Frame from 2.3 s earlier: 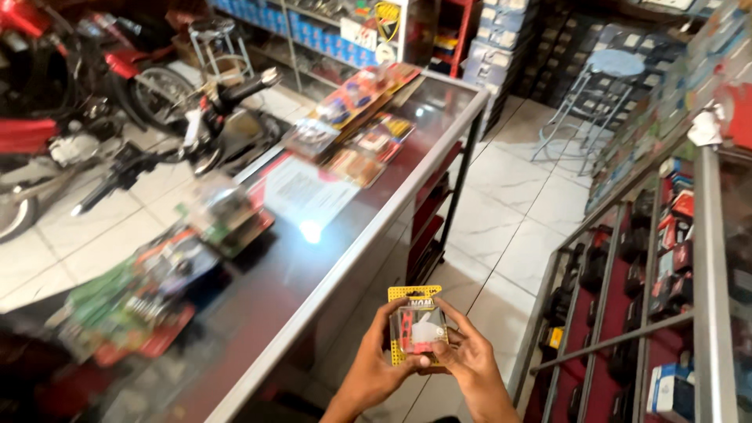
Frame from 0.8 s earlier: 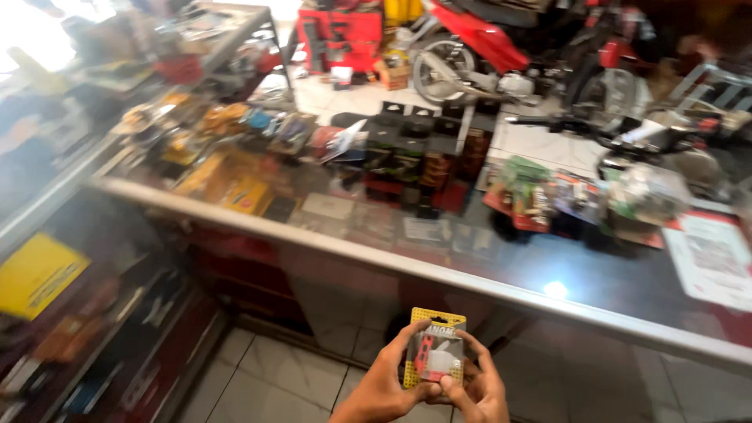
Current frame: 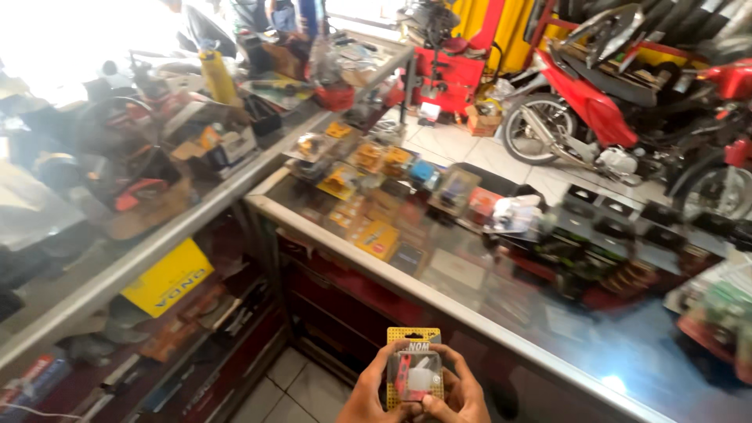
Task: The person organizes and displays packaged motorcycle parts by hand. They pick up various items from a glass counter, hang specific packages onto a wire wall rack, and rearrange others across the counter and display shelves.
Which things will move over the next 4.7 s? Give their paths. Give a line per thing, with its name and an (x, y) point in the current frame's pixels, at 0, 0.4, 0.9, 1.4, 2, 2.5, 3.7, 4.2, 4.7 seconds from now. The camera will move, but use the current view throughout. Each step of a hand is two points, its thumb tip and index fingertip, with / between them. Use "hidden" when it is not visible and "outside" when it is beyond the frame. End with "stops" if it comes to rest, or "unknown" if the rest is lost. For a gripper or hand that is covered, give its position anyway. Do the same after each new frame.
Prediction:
yellow blister pack with red part: (415, 369) (352, 338) (348, 282) (376, 243) (361, 228) (340, 205) (359, 182) stops
left hand: (423, 401)/(407, 342) (356, 364)/(343, 310) (354, 299)/(329, 256) (379, 258)/(363, 216) (353, 237)/(346, 202) (320, 213)/(319, 187) (321, 180)/(318, 176) (344, 212)/(340, 198) (351, 222)/(349, 208)
right hand: (429, 397)/(433, 346) (370, 361)/(374, 317) (360, 301)/(366, 264) (384, 268)/(395, 235) (366, 255)/(388, 227) (339, 232)/(368, 211) (352, 194)/(379, 174) (349, 204)/(378, 166) (355, 208)/(381, 179)

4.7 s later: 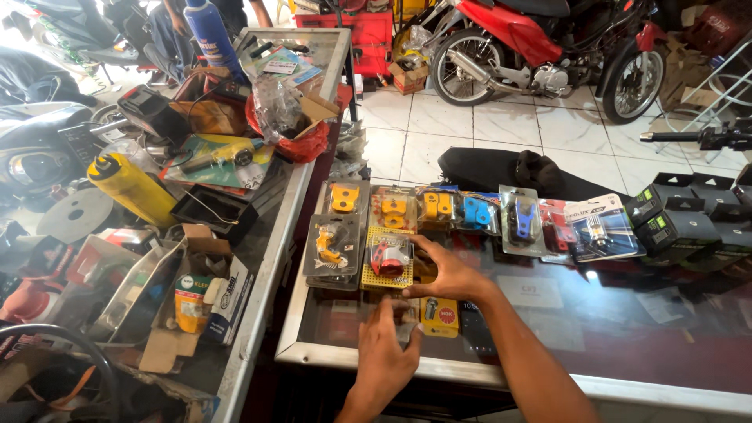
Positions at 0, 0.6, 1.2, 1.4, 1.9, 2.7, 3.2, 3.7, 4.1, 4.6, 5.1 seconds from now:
left hand: (419, 328)/(404, 307) (420, 329)/(410, 320) (409, 323)/(401, 317) (413, 328)/(405, 313) (454, 359)/(452, 345) outside outside outside outside outside outside
right hand: (405, 298)/(409, 235) (404, 293)/(411, 237) (409, 287)/(420, 231) (429, 292)/(442, 248) (482, 369)/(494, 334) outside outside outside outside outside outside

